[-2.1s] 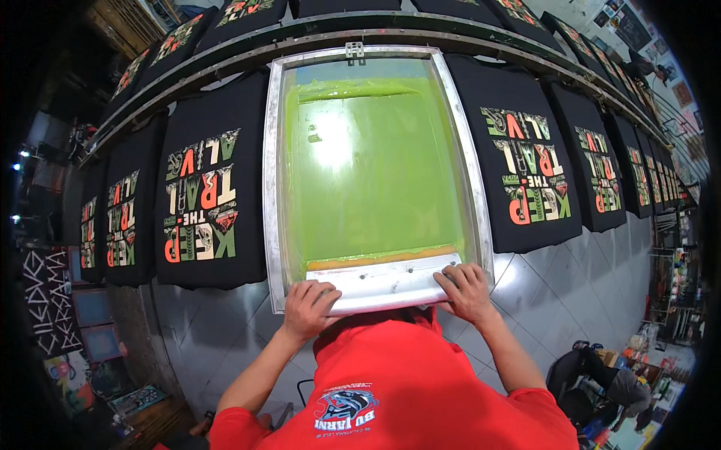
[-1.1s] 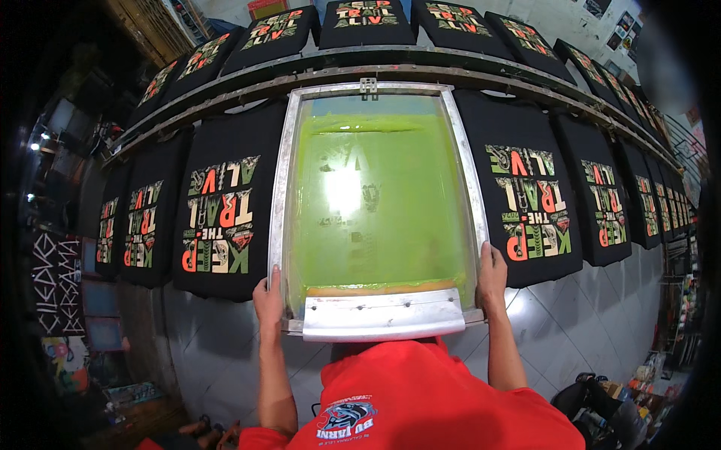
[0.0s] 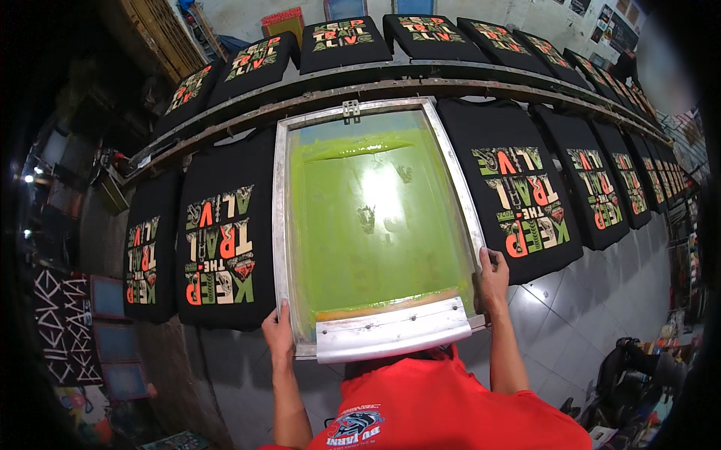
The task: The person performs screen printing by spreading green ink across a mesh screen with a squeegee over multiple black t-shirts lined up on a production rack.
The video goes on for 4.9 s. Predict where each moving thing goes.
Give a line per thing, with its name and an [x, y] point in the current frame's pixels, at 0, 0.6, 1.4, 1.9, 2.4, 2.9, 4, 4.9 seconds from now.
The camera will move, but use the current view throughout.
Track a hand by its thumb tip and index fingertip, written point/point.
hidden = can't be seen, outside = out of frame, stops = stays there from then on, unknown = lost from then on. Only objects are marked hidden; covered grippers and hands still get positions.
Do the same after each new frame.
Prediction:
aluminum-handled squeegee: [392, 328] [394, 324] [388, 308] [390, 306] [360, 141] [381, 229] [378, 233] [394, 331]
left hand: [284, 302]/[286, 305] [287, 297]/[285, 294] [351, 325]/[344, 300] [330, 322]/[338, 308] [312, 149]/[314, 142] [324, 235]/[331, 227] [325, 244]/[335, 234] [343, 354]/[349, 335]
right hand: [482, 250]/[485, 251] [477, 255]/[489, 246] [438, 301]/[436, 291] [446, 294]/[445, 292] [403, 134]/[405, 129] [440, 225]/[433, 214] [431, 229]/[428, 220] [454, 327]/[449, 317]

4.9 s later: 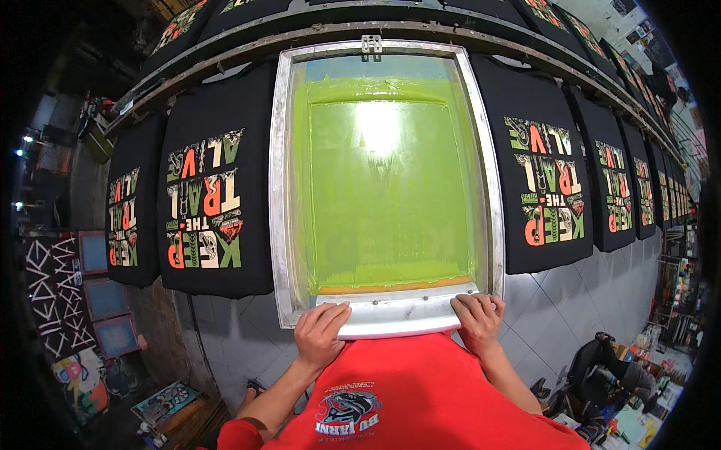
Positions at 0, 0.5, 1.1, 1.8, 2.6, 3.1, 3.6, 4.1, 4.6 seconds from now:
aluminum screen frame with green mesh: [383, 180] [383, 180] [383, 180] [383, 180] [388, 178] [305, 193] [230, 206] [237, 196] [242, 191]
aluminum-handled squeegee: [397, 312] [384, 179] [387, 195] [394, 296] [394, 298] [329, 326] [223, 319] [213, 302] [216, 297]
left hand: [339, 331]/[347, 312] [320, 192]/[335, 177] [313, 201]/[316, 187] [347, 321]/[334, 306] [263, 253]/[274, 261] [204, 302]/[221, 301] [152, 285]/[165, 289] [152, 265]/[162, 269] [158, 260]/[166, 267]
right hand: [461, 314]/[457, 302] [449, 184]/[441, 172] [460, 198]/[452, 189] [436, 322]/[444, 294] [499, 223]/[498, 222] [432, 236]/[441, 239] [293, 262]/[315, 260] [286, 249]/[308, 249] [293, 241]/[313, 240]

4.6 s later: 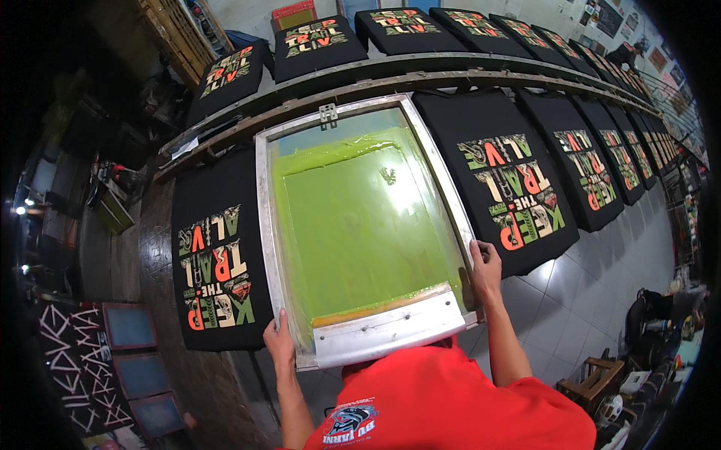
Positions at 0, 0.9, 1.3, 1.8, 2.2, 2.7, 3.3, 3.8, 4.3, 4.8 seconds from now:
aluminum-handled squeegee: [388, 326] [388, 322] [385, 326] [384, 310] [382, 292] [339, 144] [391, 312] [397, 329] [365, 210] [344, 141]
left hand: [282, 311]/[287, 319] [272, 312]/[272, 307] [286, 325]/[288, 307] [334, 328]/[334, 316] [320, 310]/[328, 295] [308, 158]/[295, 152] [337, 336]/[343, 320] [343, 349]/[348, 331] [310, 223]/[319, 214] [318, 156]/[301, 145]
right hand: [472, 242]/[475, 243] [433, 338]/[431, 314] [432, 326]/[429, 314] [442, 294]/[441, 289] [440, 272]/[437, 269] [382, 135]/[386, 130] [451, 298]/[447, 295] [453, 314]/[450, 308] [418, 195]/[414, 194] [388, 136]/[391, 128]

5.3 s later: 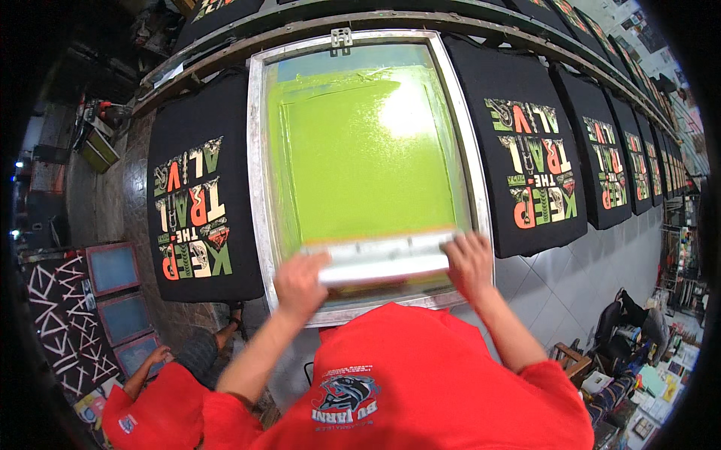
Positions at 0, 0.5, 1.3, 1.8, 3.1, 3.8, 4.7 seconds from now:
aluminum screen frame with green mesh: [360, 166] [360, 166] [360, 166] [360, 166] [358, 166] [211, 208] [211, 199]
aluminum-handled squeegee: [383, 259] [390, 301] [346, 71] [387, 292] [386, 295] [222, 318] [224, 304]
left hand: [314, 274]/[325, 260] [328, 320]/[337, 302] [303, 87]/[290, 77] [329, 315]/[335, 295] [250, 267]/[267, 278] [155, 289]/[163, 289] [160, 275]/[169, 276]
right hand: [451, 253]/[447, 248] [453, 294]/[450, 287] [403, 74]/[407, 55] [452, 292]/[441, 282] [491, 212]/[487, 210] [289, 255]/[304, 253] [277, 247]/[303, 245]

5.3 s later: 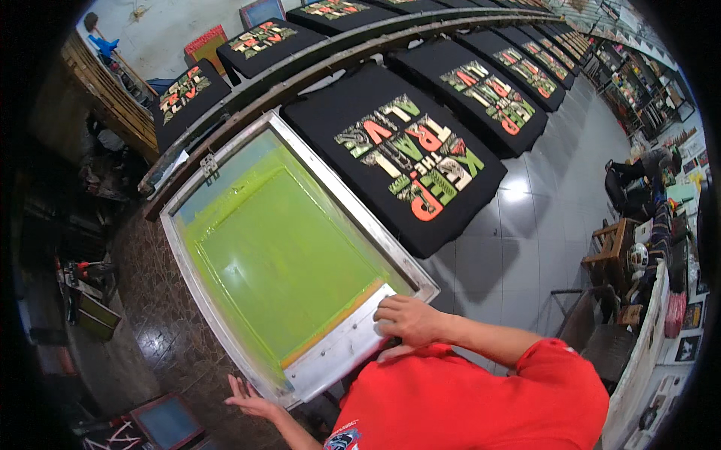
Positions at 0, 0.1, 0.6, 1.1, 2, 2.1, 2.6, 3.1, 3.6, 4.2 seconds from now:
aluminum-handled squeegee: [341, 341] [342, 344] [333, 347] [331, 333] [228, 193] [234, 194] [339, 333] [349, 347] [269, 240] [307, 315]
left hand: [223, 398]/[232, 377] [219, 407]/[232, 377] [295, 382]/[291, 351] [301, 364]/[293, 351] [204, 221]/[195, 220] [214, 221]/[201, 218] [298, 369]/[298, 357] [315, 383]/[312, 370] [229, 274]/[232, 263] [264, 354]/[266, 339]
right hand: [383, 349]/[388, 330] [385, 347]/[383, 334] [389, 317]/[379, 303] [374, 298]/[373, 292] [266, 160]/[263, 159] [267, 161]/[264, 156] [388, 296]/[383, 293] [398, 311]/[392, 309] [310, 204]/[306, 204] [364, 273]/[353, 272]

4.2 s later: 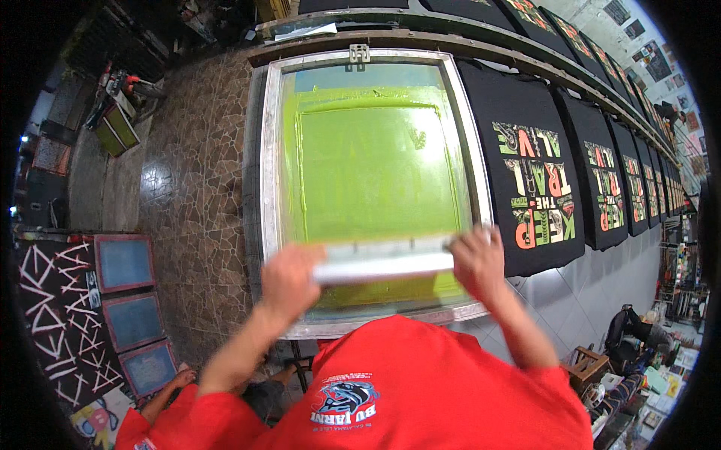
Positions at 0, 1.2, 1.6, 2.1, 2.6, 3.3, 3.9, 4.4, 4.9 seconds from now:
aluminum screen frame with green mesh: [372, 186] [372, 186] [372, 186] [372, 186] [376, 178] [367, 171] [380, 185] [311, 202] [194, 210]
aluminum-handled squeegee: [383, 259] [368, 96] [392, 309] [391, 295] [392, 293] [392, 285] [396, 300] [321, 329] [198, 316]
left hand: [308, 270]/[322, 257] [319, 111]/[310, 95] [328, 329]/[336, 314] [352, 326]/[344, 305] [295, 302]/[284, 302] [302, 294]/[288, 293] [272, 282]/[277, 286] [201, 305]/[218, 304] [125, 299]/[138, 296]
right hand: [456, 254]/[449, 247] [428, 113]/[432, 92] [451, 314]/[444, 304] [444, 314]/[438, 298] [484, 279]/[490, 278] [488, 269]/[490, 268] [512, 235]/[500, 248] [446, 259]/[445, 250] [246, 254]/[277, 246]

